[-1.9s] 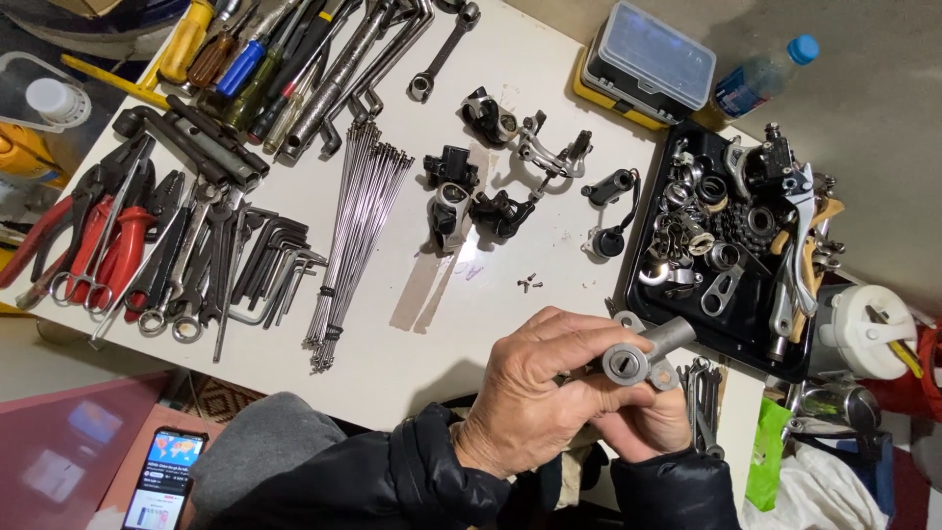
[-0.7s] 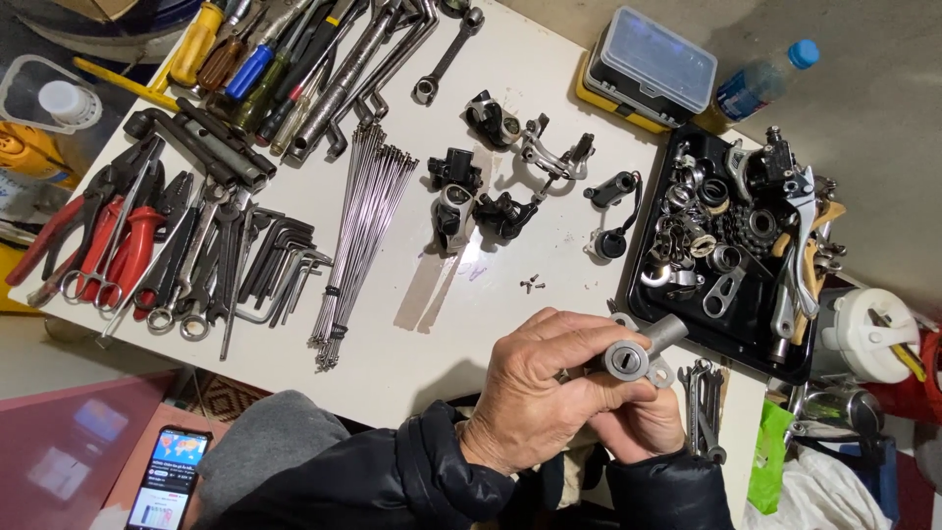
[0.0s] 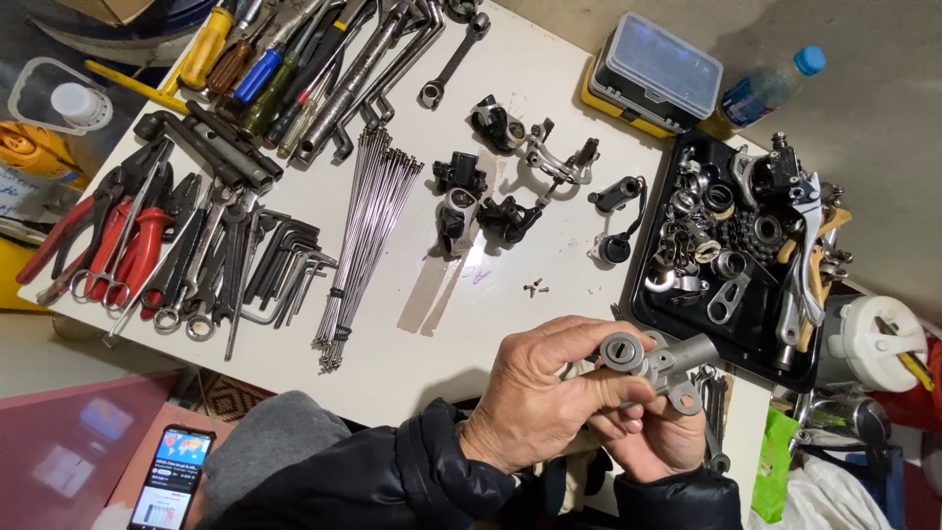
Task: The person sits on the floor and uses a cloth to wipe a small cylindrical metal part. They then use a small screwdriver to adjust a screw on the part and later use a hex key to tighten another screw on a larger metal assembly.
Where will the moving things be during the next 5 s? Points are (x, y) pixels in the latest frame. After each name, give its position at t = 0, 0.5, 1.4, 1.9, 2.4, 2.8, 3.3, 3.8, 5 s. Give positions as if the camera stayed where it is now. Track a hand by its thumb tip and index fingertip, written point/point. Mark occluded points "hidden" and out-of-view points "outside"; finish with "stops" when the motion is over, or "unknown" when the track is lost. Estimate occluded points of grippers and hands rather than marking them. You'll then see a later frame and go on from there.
grey metal ignition lock cylinder: (653, 361) (653, 359) (617, 331) (626, 330) (626, 338) (628, 350) (623, 348) (600, 359) (595, 359)
left hand: (650, 393)/(648, 343) (651, 393)/(647, 346) (627, 353)/(629, 326) (628, 365)/(630, 312) (633, 371)/(634, 318) (639, 383)/(639, 329) (618, 339)/(626, 329) (605, 350)/(584, 318) (601, 335)/(585, 329)
right hand: (661, 396)/(643, 386) (639, 401)/(635, 349) (610, 363)/(595, 346) (614, 365)/(613, 367) (627, 355)/(605, 322) (622, 368)/(617, 339) (625, 364)/(624, 341) (612, 360)/(613, 327) (603, 357)/(618, 328)

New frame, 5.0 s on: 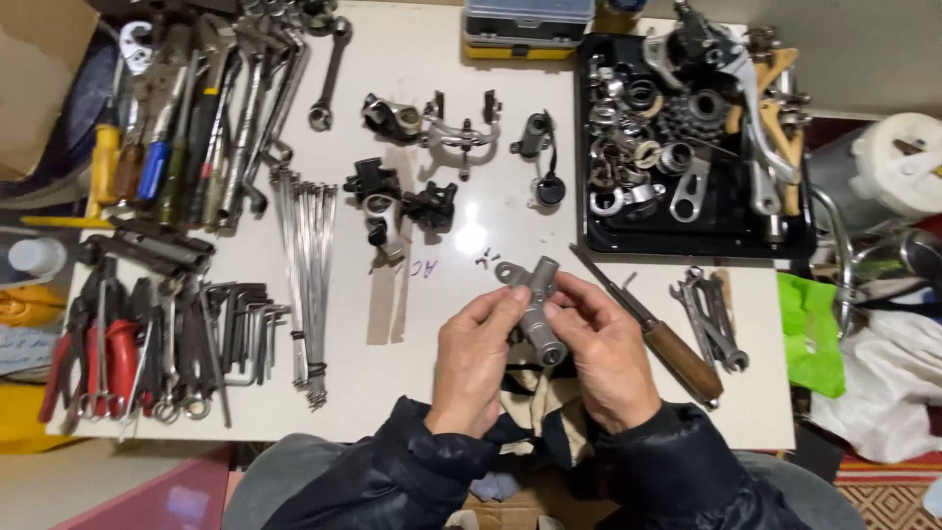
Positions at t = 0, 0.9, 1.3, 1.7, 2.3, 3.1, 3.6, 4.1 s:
grey metal ignition lock cylinder: (536, 311) (506, 294) (525, 278) (526, 283) (528, 294) (516, 282) (502, 277) (362, 233)
left hand: (524, 288)/(519, 285) (502, 273)/(507, 290) (520, 290)/(509, 263) (515, 287)/(516, 277) (523, 279)/(514, 293) (506, 274)/(495, 283) (495, 262)/(486, 269) (337, 228)/(357, 225)
right hand: (542, 306)/(556, 271) (579, 309)/(553, 286) (570, 310)/(559, 293) (568, 302)/(567, 302) (560, 312)/(556, 289) (576, 323)/(559, 284) unknown

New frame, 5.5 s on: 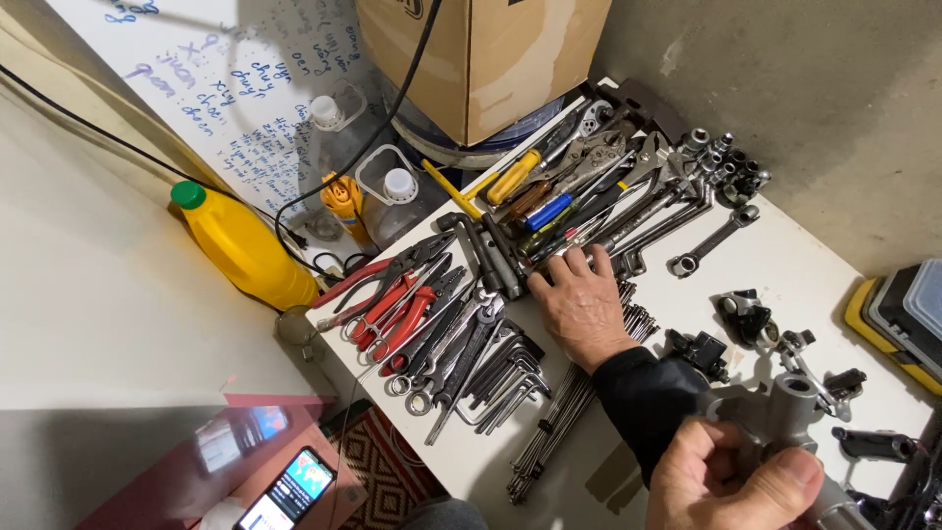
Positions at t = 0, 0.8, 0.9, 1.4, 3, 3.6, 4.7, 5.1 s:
grey metal ignition lock cylinder: (787, 439) (783, 437) (782, 437) (766, 424) hidden (738, 432) outside outside
small screwdriver with orange handle: hidden hidden hidden hidden hidden (811, 317) outside outside
left hand: (807, 461)/(757, 463) (814, 464)/(764, 459) (813, 466)/(764, 461) (787, 454)/(752, 434) unknown
right hand: (548, 283)/(550, 286) (556, 287)/(549, 272) (552, 277)/(548, 255) (523, 224)/(537, 202) (555, 202)/(565, 176) (811, 377)/(791, 303) outside outside

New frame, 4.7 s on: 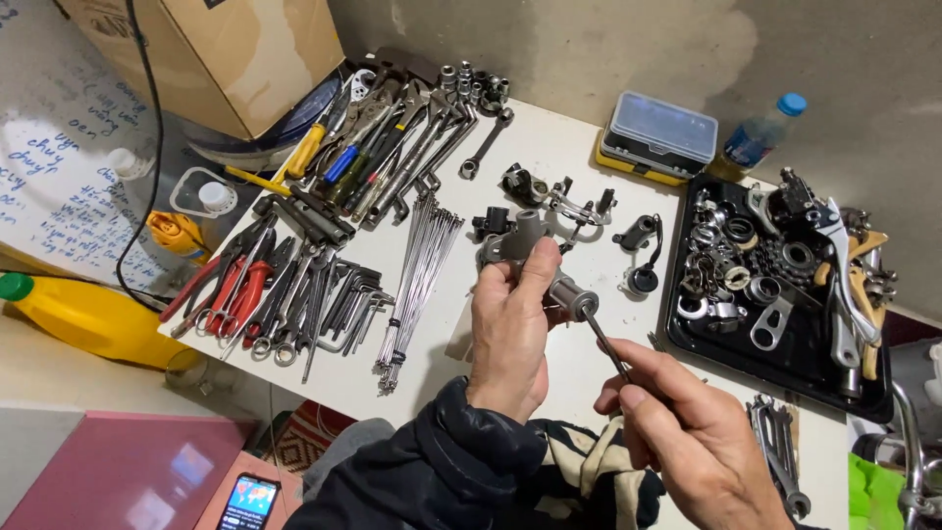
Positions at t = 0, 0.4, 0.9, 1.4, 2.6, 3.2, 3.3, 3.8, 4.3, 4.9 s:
grey metal ignition lock cylinder: (539, 265) (543, 269) (552, 270) (557, 271) (551, 270) (550, 269) (554, 269) (559, 272) (584, 278) (586, 279)
small screwdriver with orange handle: (624, 371) (626, 385) (628, 378) (634, 377) (632, 375) (632, 371) (633, 373) (639, 380) (643, 395) (642, 396)
left hand: (544, 245)/(540, 262) (554, 249)/(536, 254) (563, 251)/(544, 257) (563, 253)/(552, 270) (564, 254)/(542, 256) (561, 256)/(543, 264) (564, 255)/(544, 263) (575, 262)/(553, 260) (606, 276)/(581, 247) (608, 278)/(582, 254)
right hand: (630, 393)/(600, 347) (631, 389)/(601, 327) (626, 380)/(611, 303) (632, 382)/(616, 309) (629, 382)/(617, 309) (633, 377)/(617, 305) (632, 375)/(616, 306) (638, 381)/(613, 315) (635, 388)/(607, 337) (635, 388)/(604, 345)

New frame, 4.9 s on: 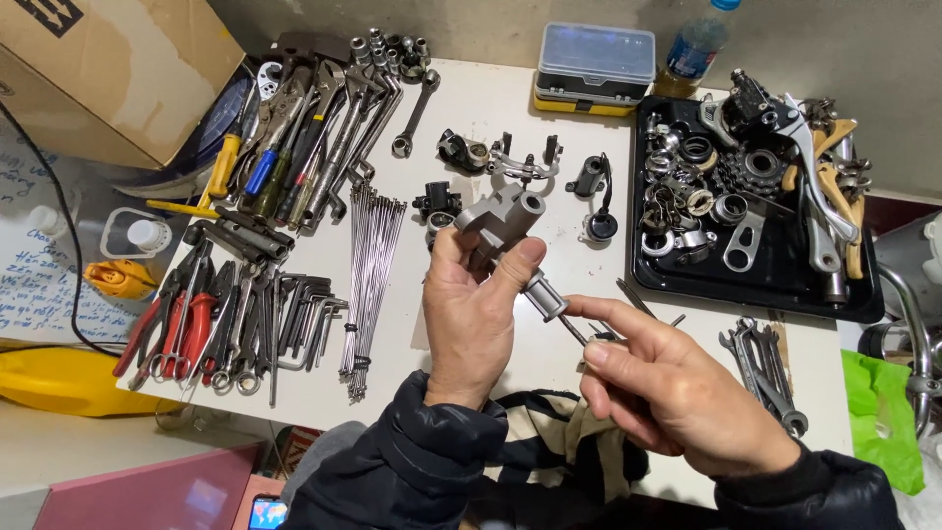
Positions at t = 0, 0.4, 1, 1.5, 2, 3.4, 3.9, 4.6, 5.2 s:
grey metal ignition lock cylinder: (514, 249) (515, 249) (515, 250) (512, 252) (512, 243) (511, 237) stops
small screwdriver with orange handle: (598, 356) (597, 354) (594, 354) (591, 356) (595, 348) (590, 344) stops
left hand: (534, 244)/(506, 222) (538, 246)/(509, 223) (536, 247)/(508, 220) (536, 248)/(507, 226) (535, 247)/(484, 227) (519, 234)/(485, 216) (514, 230)/(485, 211) (513, 227)/(482, 213) (515, 229)/(484, 221)
right hand: (587, 351)/(554, 311) (588, 353)/(564, 305) (584, 352)/(565, 347) (578, 354)/(564, 365) (587, 354)/(569, 326) (584, 354)/(566, 311) stops

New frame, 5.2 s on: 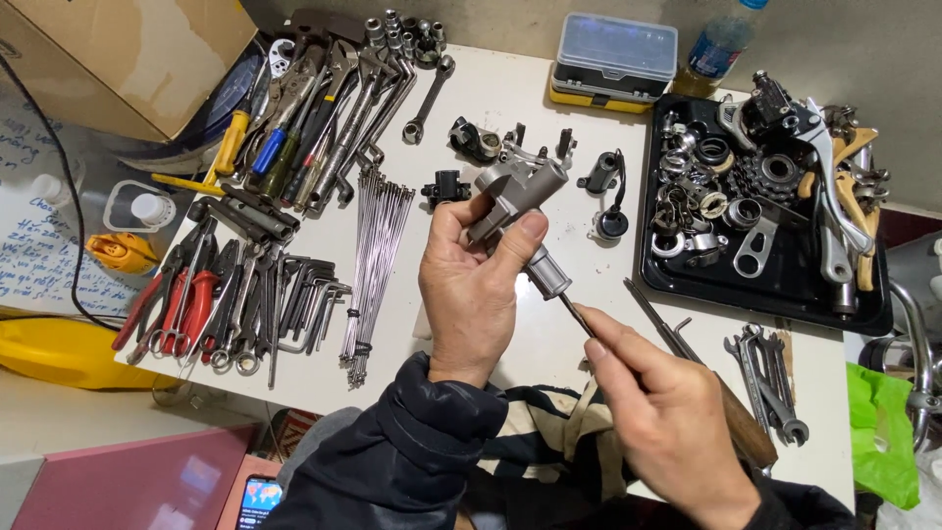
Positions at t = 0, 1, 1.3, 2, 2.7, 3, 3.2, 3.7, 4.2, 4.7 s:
left hand: (537, 220)/(503, 210) (530, 213)/(496, 204) (529, 212)/(493, 202) (530, 215)/(493, 205) (504, 209)/(523, 210) (512, 213)/(529, 213) (512, 214)/(518, 219) (523, 218)/(492, 226) (514, 217)/(486, 220) (522, 220)/(528, 225)
right hand: (593, 353)/(576, 310) (589, 348)/(571, 304) (587, 346)/(575, 303) (589, 346)/(570, 308) (613, 344)/(593, 309) (600, 353)/(586, 312) (596, 350)/(585, 309) (601, 349)/(589, 314) (608, 349)/(593, 310) (597, 352)/(597, 304)

